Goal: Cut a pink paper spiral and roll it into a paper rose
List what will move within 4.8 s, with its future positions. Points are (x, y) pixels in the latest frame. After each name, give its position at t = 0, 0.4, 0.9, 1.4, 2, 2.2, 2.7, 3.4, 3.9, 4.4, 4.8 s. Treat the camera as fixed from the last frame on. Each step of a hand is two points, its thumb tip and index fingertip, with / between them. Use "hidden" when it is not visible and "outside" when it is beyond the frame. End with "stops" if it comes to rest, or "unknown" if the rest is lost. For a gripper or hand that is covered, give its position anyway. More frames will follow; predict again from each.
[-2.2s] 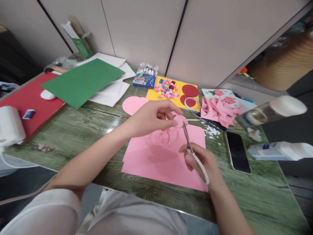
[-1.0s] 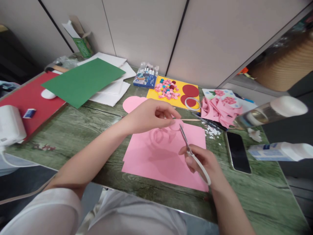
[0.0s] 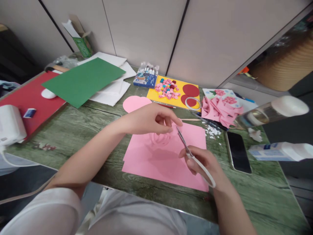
white-handled scissors: (192, 156) (189, 162) (189, 170) (190, 166) (193, 165) (203, 155) (195, 136) (200, 140) stops
pink paper spiral: (163, 136) (159, 144) (158, 152) (161, 150) (163, 143) (165, 142) (163, 143) (169, 150) (172, 144) (170, 145) (172, 147)
left hand: (170, 129)/(180, 127) (163, 139)/(173, 141) (158, 150)/(168, 155) (163, 145)/(172, 146) (164, 133)/(170, 135) (165, 132)/(171, 133) (161, 138)/(165, 136) (167, 143)/(167, 140) (168, 142)/(166, 137) (168, 145)/(166, 140) (169, 146)/(167, 141)
right hand: (184, 161)/(181, 160) (184, 170)/(182, 170) (184, 180)/(183, 178) (184, 173)/(184, 174) (191, 178)/(185, 166) (199, 162)/(194, 151) (197, 141)/(196, 135) (177, 147)/(176, 138) (177, 147)/(178, 135) (178, 146)/(178, 135) (179, 145)/(179, 136)

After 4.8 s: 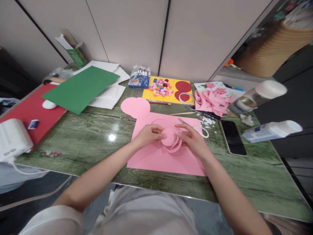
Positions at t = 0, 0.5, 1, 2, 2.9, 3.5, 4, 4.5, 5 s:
pink paper spiral: (170, 139) (169, 132) (169, 133) (170, 134) (166, 136) (166, 134) (165, 134) (166, 145) (167, 154)
left hand: (168, 138)/(165, 134) (166, 132)/(165, 131) (166, 133)/(163, 131) (166, 129)/(167, 139) (166, 134)/(170, 134) (165, 132)/(168, 131) (163, 131)/(168, 130) (166, 141)/(170, 142) (167, 153)/(174, 157)
right hand: (177, 135)/(175, 128) (178, 135)/(176, 124) (176, 137)/(174, 130) (183, 135)/(179, 131) (177, 134)/(176, 128) (183, 129)/(180, 128) (184, 138)/(176, 132) (187, 136)/(186, 137) (181, 131)/(182, 134)

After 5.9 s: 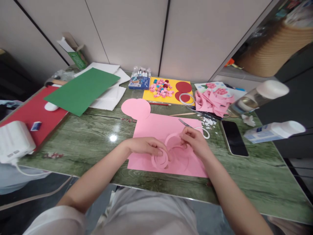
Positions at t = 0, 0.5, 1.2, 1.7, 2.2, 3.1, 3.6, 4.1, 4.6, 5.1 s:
pink paper spiral: (164, 155) (162, 162) (168, 141) (174, 136) (177, 132) (174, 139) (171, 139) (165, 138) (176, 131) (162, 136)
left hand: (164, 156)/(172, 162) (165, 161)/(172, 168) (169, 136)/(174, 135) (169, 136)/(169, 128) (164, 131)/(164, 128) (168, 136)/(172, 130) (168, 138)/(169, 130) (162, 133)/(164, 126) (158, 125)/(156, 119) (160, 126)/(168, 131)
right hand: (179, 135)/(184, 139) (172, 142)/(175, 146) (173, 137)/(176, 143) (176, 135)/(177, 135) (186, 129)/(185, 127) (179, 136)/(181, 137) (178, 133)/(177, 129) (172, 144)/(164, 132) (185, 129)/(181, 127) (173, 145)/(162, 134)

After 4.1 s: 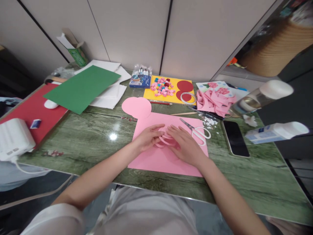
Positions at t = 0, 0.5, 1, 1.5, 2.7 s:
pink paper spiral: (166, 138) (177, 130) (163, 135) (164, 134) (169, 141)
left hand: (163, 132)/(165, 125) (159, 124)/(158, 118) (162, 125)/(169, 130) (161, 135)/(165, 128) (167, 137)/(170, 130)
right hand: (173, 144)/(166, 132) (186, 129)/(183, 127) (174, 145)/(164, 133) (188, 133)/(181, 128) (177, 137)/(173, 131)

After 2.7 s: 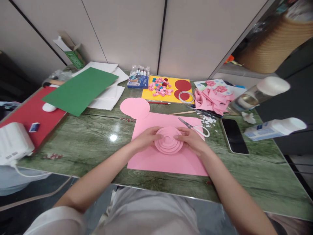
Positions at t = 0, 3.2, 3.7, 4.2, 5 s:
pink paper spiral: (168, 140) (167, 124) stops
thin white tape roll: (186, 97) (186, 97) (186, 97) (186, 96) (165, 124)
left hand: (166, 136)/(168, 130) (139, 120)/(140, 112) unknown
right hand: (175, 136)/(172, 130) (161, 146)/(156, 132) (171, 133)/(166, 120) (184, 97)/(184, 97) (173, 123)/(170, 126)

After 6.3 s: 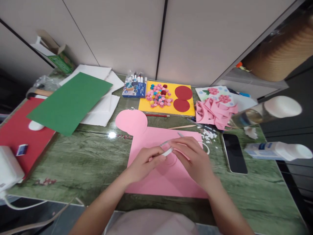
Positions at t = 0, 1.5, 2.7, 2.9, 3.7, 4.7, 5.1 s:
thin white tape roll: (165, 148) (155, 141) (153, 139) (153, 139) (156, 140) (129, 130) (130, 130)
small white tape piece: hidden hidden hidden hidden (166, 153) (176, 148) (168, 163)
left hand: (164, 156)/(162, 163) (161, 154)/(161, 155) (158, 151)/(159, 152) (159, 151)/(160, 152) (161, 153)/(163, 151) (138, 138)/(136, 131) (169, 167)/(168, 171)
right hand: (176, 151)/(169, 144) (169, 155)/(167, 154) (171, 156)/(166, 152) (174, 153)/(170, 147) (170, 153)/(169, 153) (184, 151)/(177, 149) (175, 172)/(169, 166)

